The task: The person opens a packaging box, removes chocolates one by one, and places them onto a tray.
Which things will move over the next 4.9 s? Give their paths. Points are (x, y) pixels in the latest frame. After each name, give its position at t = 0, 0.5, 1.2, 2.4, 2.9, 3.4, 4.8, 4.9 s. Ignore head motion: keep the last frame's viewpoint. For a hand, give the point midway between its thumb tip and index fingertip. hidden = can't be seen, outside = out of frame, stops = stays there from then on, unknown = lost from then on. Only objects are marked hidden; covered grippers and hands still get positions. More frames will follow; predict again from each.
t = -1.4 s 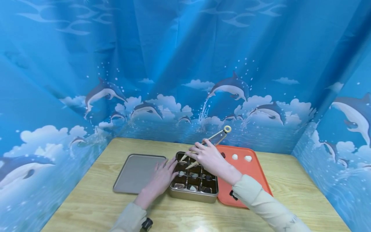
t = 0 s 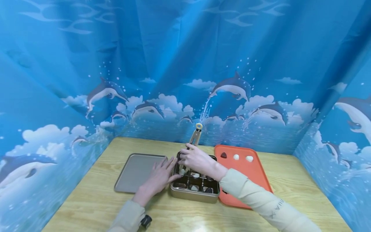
metal tongs with cream tips: (192, 147) (190, 149) (202, 147) (256, 151) (251, 155) (255, 153) (204, 150) (203, 151)
white round chocolate: (183, 172) (183, 172) (182, 167) (225, 158) (224, 164) stops
right hand: (184, 162) (181, 165) (189, 158) (237, 155) (235, 159) (234, 154) (195, 164) (195, 165)

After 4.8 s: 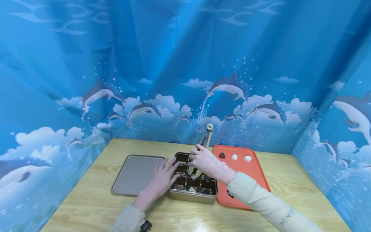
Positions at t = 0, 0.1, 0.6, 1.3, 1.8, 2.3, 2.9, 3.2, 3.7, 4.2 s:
metal tongs with cream tips: (202, 150) (200, 151) (209, 152) (238, 154) (265, 155) (272, 159) (267, 162) (270, 156) (252, 148) (228, 150)
white round chocolate: (194, 177) (194, 177) (192, 173) (204, 158) (228, 153) (238, 160) (235, 165) stops
right hand: (192, 165) (193, 166) (195, 164) (218, 155) (245, 153) (251, 159) (248, 161) (247, 155) (230, 155) (215, 162)

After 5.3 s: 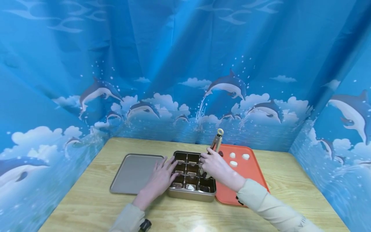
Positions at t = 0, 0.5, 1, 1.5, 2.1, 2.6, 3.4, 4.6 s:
metal tongs with cream tips: (213, 153) (228, 152) (237, 152) (260, 152) (281, 158) (281, 161) (251, 153) (191, 159)
dark heart-shaped chocolate: (205, 175) (204, 169) (206, 165) (225, 158) (249, 163) (248, 166) hidden (247, 166)
right hand: (206, 167) (213, 160) (219, 159) (240, 155) (261, 160) (260, 162) (228, 154) (177, 172)

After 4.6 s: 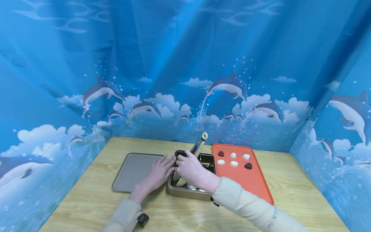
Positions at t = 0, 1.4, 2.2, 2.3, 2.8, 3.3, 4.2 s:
metal tongs with cream tips: (192, 159) (220, 151) (254, 161) (253, 162) (256, 161) (249, 157) (209, 159)
brown rectangular chocolate: hidden (186, 164) (223, 170) (223, 172) stops
right hand: (178, 171) (200, 158) (235, 165) (235, 166) (234, 164) (226, 159) (195, 173)

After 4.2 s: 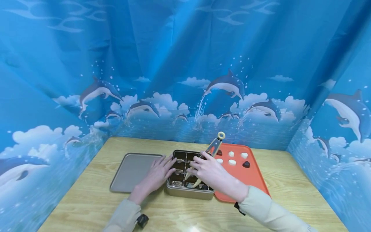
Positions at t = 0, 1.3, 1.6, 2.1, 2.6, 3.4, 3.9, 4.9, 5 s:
metal tongs with cream tips: (207, 159) (211, 161) (225, 155) (253, 155) (270, 163) (270, 170) (271, 166) (230, 160) (225, 161)
white heart-shaped chocolate: (190, 186) (189, 181) (193, 169) (215, 157) (232, 163) (235, 173) stops
right hand: (193, 172) (195, 170) (207, 161) (231, 155) (247, 162) (249, 171) (247, 164) (215, 170) (212, 173)

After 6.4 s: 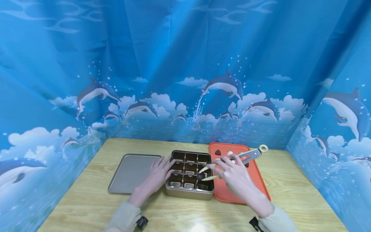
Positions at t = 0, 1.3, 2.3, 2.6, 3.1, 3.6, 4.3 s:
metal tongs with cream tips: (234, 162) (284, 169) (271, 170) (269, 173) (282, 179) (282, 183) (282, 185)
dark oval chocolate: (201, 177) (248, 175) stops
right hand: (216, 169) (262, 172) (248, 164) (248, 163) (266, 162) (270, 174) (274, 171)

